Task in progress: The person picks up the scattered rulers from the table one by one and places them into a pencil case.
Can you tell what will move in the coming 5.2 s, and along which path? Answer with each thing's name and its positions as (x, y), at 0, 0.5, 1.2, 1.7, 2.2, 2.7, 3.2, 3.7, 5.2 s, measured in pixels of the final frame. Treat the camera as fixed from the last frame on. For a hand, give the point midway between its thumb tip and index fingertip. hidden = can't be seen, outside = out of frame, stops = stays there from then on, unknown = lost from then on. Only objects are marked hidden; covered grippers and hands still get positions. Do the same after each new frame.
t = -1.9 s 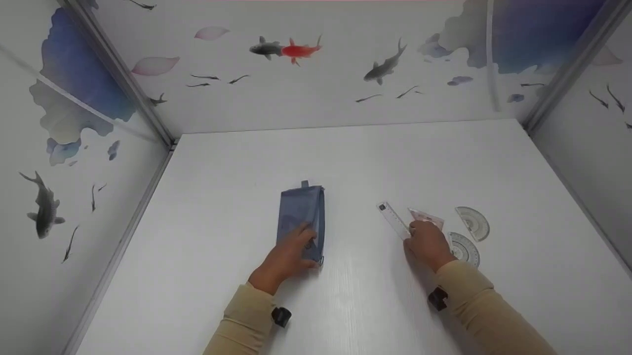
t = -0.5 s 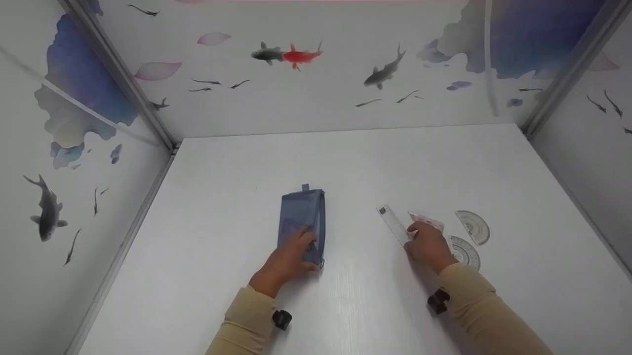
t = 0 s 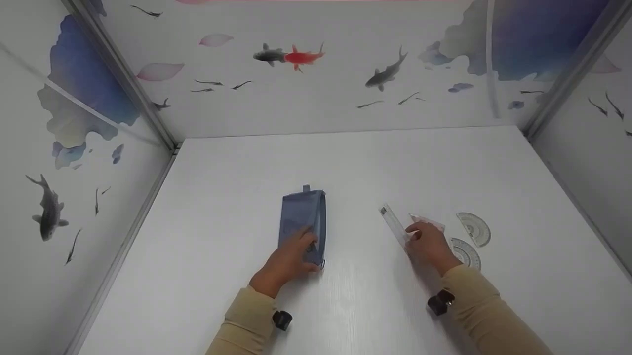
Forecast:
clear straight ruler: (397, 229) (395, 226) (379, 225) (364, 224) (352, 226) (343, 227) (336, 228) (329, 228) (318, 227)
right hand: (412, 238) (408, 234) (392, 232) (378, 231) (366, 232) (357, 232) (349, 232) (341, 231) (331, 231)

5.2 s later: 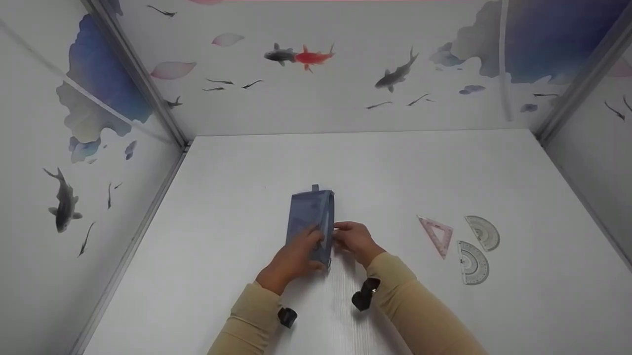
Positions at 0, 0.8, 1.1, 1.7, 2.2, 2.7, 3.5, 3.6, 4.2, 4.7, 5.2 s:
right hand: (338, 231) (349, 223) (356, 220) (366, 218) (376, 220) (389, 220) (418, 222) (421, 222) (435, 223) (441, 227) (443, 234)

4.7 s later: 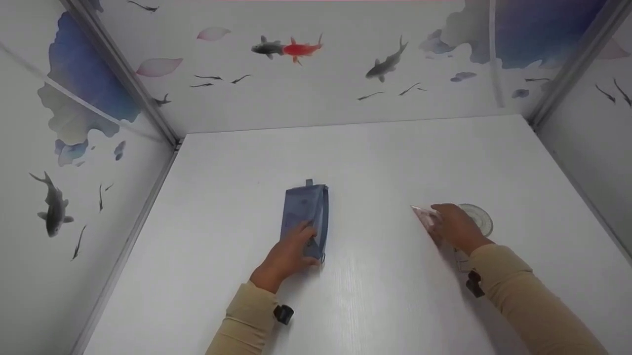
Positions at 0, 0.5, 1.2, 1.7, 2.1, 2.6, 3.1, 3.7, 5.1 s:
pink triangle ruler: (428, 219) (429, 220) (427, 220) (424, 221) (424, 223) (423, 224) (416, 222) (399, 222) (358, 222)
right hand: (435, 216) (437, 223) (435, 221) (432, 221) (429, 222) (428, 220) (421, 216) (405, 215) (365, 213)

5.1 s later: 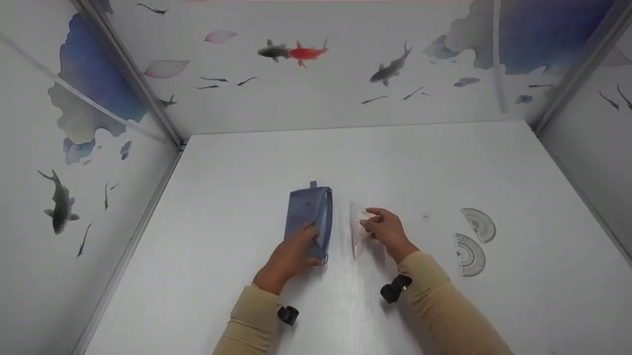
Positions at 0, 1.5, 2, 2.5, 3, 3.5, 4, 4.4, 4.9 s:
pink triangle ruler: (360, 225) (335, 219) (335, 218) (332, 220) hidden hidden hidden hidden hidden
right hand: (367, 216) (341, 214) (339, 215) (335, 218) (330, 220) (330, 220) (332, 218) (338, 217) (345, 217)

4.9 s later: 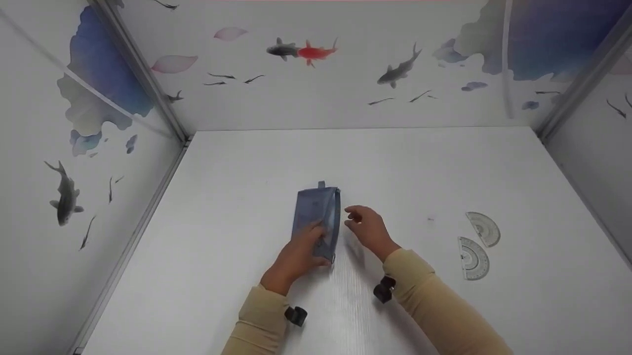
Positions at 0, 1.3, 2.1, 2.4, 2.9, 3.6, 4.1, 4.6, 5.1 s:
right hand: (350, 217) (377, 225) (402, 221) (413, 221) (426, 223) (439, 230) (453, 235) (466, 244) (474, 253)

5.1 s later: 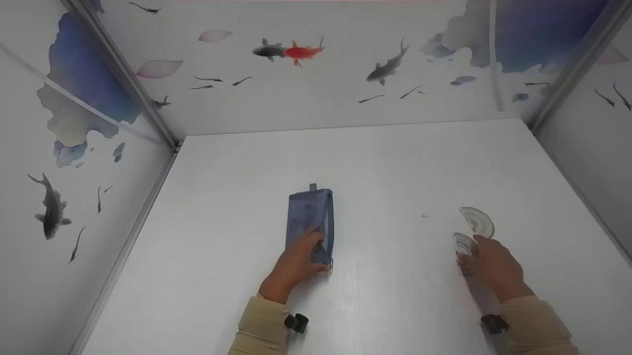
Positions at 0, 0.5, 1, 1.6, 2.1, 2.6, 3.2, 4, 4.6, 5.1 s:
clear gray protractor: (466, 248) (467, 251) (466, 252) (466, 251) (458, 247) (457, 248) (454, 250) stops

